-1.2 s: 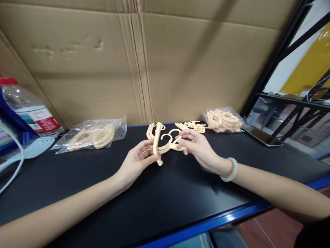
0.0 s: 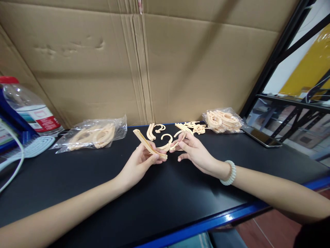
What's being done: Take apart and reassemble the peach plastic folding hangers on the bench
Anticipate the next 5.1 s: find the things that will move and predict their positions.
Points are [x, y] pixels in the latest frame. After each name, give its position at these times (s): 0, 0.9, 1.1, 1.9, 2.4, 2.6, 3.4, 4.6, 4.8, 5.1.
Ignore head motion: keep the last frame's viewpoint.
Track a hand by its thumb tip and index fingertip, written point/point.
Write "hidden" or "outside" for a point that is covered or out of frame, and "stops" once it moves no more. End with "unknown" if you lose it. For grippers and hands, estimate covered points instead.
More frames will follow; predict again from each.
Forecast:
peach plastic hanger arm: [148, 146] [147, 153] [147, 153] [148, 156] [147, 156] [148, 153] [150, 149] stops
peach plastic hanger hook: [181, 136] [176, 141] [175, 141] [176, 143] [177, 142] [177, 142] [169, 141] [168, 141] [168, 141] [160, 145]
peach plastic hanger arm: [181, 127] [181, 127] [181, 127] [181, 127] [181, 127] [181, 127] [183, 129] [181, 133] [183, 131] [178, 137]
left hand: [163, 154]/[156, 150] [165, 161]/[158, 159] [165, 161]/[158, 159] [165, 162]/[160, 163] [166, 162]/[160, 162] [168, 162]/[160, 161] [168, 159]/[161, 154] stops
right hand: [177, 142]/[180, 143] [170, 155]/[168, 156] [170, 155]/[170, 156] [169, 157]/[173, 159] [168, 157]/[174, 157] [167, 157]/[173, 157] [183, 136]/[180, 135] [183, 140]/[184, 127] [178, 146]/[177, 136] [173, 153]/[173, 151]

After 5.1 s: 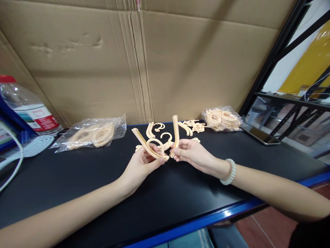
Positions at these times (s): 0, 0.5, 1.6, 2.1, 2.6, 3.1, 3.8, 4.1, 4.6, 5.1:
peach plastic hanger arm: [147, 147] [146, 150] [156, 149] [151, 147] [136, 139] [155, 168] [156, 155] stops
peach plastic hanger hook: [159, 143] [159, 152] [164, 146] [163, 142] [156, 130] [165, 140] [167, 140] [168, 139] [166, 136] [166, 136]
peach plastic hanger arm: [176, 135] [175, 141] [170, 144] [173, 141] [176, 146] [182, 150] [185, 150] [185, 150] [183, 148] [183, 148]
left hand: [167, 159]/[159, 152] [168, 163]/[162, 156] [170, 166]/[164, 160] [168, 162]/[162, 159] [154, 146]/[148, 144] [154, 155]/[154, 151] [150, 153]/[152, 154] stops
right hand: [172, 151]/[172, 149] [170, 156]/[167, 154] [168, 162]/[170, 158] [167, 157]/[171, 155] [183, 147]/[184, 142] [184, 155]/[183, 150] [187, 150]/[184, 146] [181, 153]/[179, 144] stops

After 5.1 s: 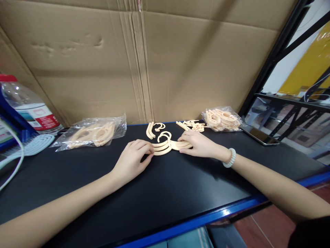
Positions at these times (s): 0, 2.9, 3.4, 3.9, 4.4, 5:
peach plastic hanger arm: [147, 131] [147, 131] [147, 131] [144, 128] [146, 126] [149, 150]
peach plastic hanger hook: [159, 125] [159, 125] [159, 125] [157, 127] [173, 123] [173, 132]
left hand: [151, 153]/[153, 155] [153, 159]/[159, 158] [146, 135]/[150, 134] [147, 130]/[145, 127] [143, 131]/[145, 123] [159, 151]/[151, 152]

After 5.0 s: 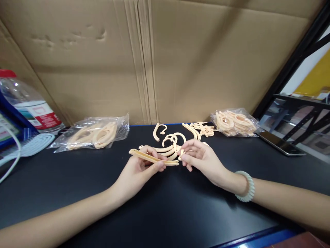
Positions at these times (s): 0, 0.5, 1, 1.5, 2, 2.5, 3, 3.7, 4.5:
peach plastic hanger arm: [154, 159] [152, 162] [152, 168] [153, 171] [153, 170] [154, 158] [146, 159] [142, 157] [142, 159]
peach plastic hanger hook: [181, 137] [191, 145] [183, 142] [183, 144] [185, 146] [185, 145] [178, 144] [174, 142] [172, 146]
peach plastic hanger arm: [192, 130] [192, 130] [192, 130] [192, 130] [192, 130] [192, 130] [192, 130] [191, 130] [182, 137]
left hand: [166, 161]/[156, 161] [166, 165]/[161, 164] [167, 169]/[162, 168] [169, 171]/[162, 171] [170, 173]/[163, 173] [167, 163]/[157, 155] [174, 168]/[170, 165] [170, 164]/[167, 160] [172, 169]/[168, 166]
right hand: [181, 156]/[185, 150] [180, 162]/[179, 159] [178, 162]/[175, 164] [177, 163]/[179, 166] [176, 164]/[182, 166] [176, 163]/[176, 165] [184, 148]/[181, 146] [195, 135]/[192, 138] [185, 156]/[181, 140]

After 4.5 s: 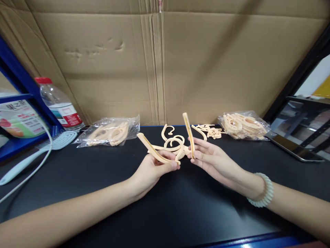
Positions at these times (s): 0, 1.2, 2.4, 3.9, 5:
peach plastic hanger arm: [155, 154] [161, 156] [159, 147] [162, 156] [162, 156]
peach plastic hanger hook: [180, 144] [182, 155] [180, 128] [178, 136] [178, 138]
peach plastic hanger arm: [190, 136] [195, 152] [202, 147] [195, 154] [195, 155]
left hand: [180, 165]/[176, 162] [184, 171]/[178, 169] [157, 143]/[154, 141] [156, 153]/[157, 153] [156, 154]/[158, 155]
right hand: [193, 153]/[189, 139] [184, 169]/[184, 164] [204, 151]/[204, 147] [200, 153]/[201, 150] [198, 143]/[199, 143]

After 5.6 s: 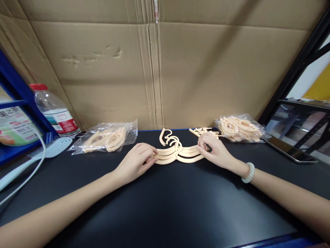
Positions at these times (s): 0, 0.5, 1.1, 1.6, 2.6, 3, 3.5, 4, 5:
peach plastic hanger arm: [161, 137] [161, 137] [161, 137] [161, 137] [156, 127] [154, 132] [158, 153] [157, 158] [157, 166]
peach plastic hanger hook: [170, 132] [170, 132] [170, 132] [170, 132] [178, 128] [182, 126] [192, 142] [194, 146] [187, 145]
left hand: [155, 158]/[149, 165] [155, 164]/[157, 166] [156, 165]/[162, 167] [155, 151]/[154, 155] [159, 129]/[156, 127] [159, 135]/[157, 137] [173, 162]/[164, 154] [174, 164]/[167, 162] [175, 167]/[169, 169]
right hand: [198, 147]/[205, 152] [195, 159]/[201, 161] [195, 159]/[197, 158] [196, 142]/[198, 146] unknown

